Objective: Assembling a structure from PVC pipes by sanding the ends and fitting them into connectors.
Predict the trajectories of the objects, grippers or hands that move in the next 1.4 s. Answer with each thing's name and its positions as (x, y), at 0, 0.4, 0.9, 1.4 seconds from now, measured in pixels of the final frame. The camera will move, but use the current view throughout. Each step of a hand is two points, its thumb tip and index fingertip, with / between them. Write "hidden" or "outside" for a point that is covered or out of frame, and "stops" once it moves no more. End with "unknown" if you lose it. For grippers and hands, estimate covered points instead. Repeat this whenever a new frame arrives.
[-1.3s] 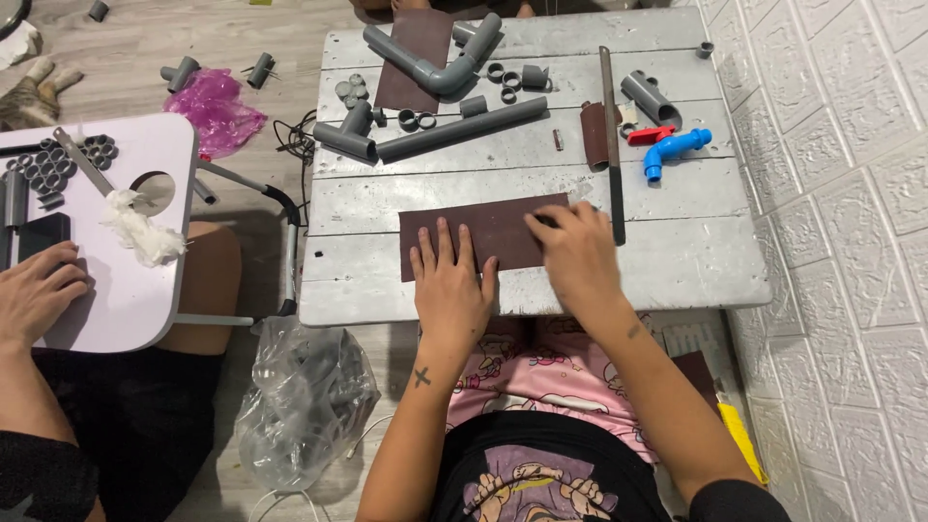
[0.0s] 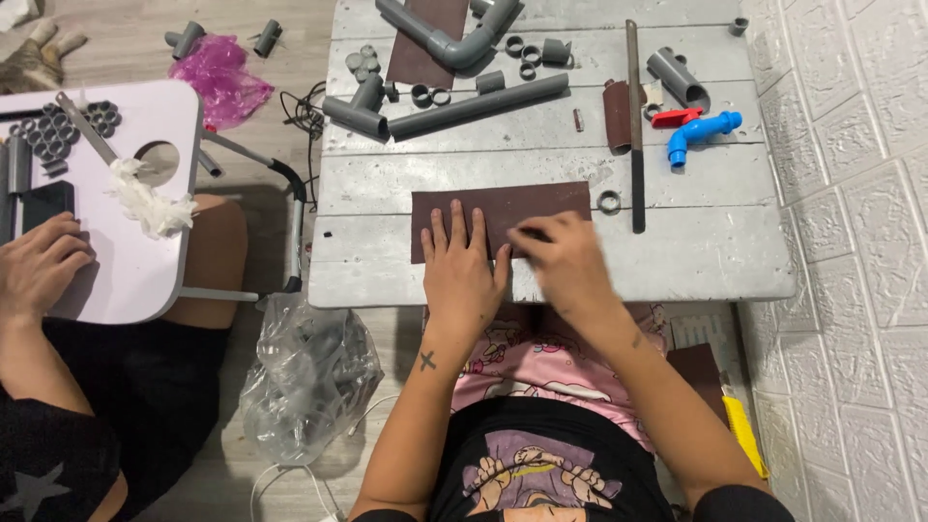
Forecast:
short gray PVC pipe ring: (532, 233) (537, 231) (558, 283) (586, 309)
left hand: (505, 248)/(475, 214) (503, 256)/(478, 216) (536, 293)/(557, 261) (558, 321)/(575, 274)
right hand: (535, 238)/(516, 232) (535, 238)/(515, 229) (559, 303)/(566, 267) (595, 335)/(602, 292)

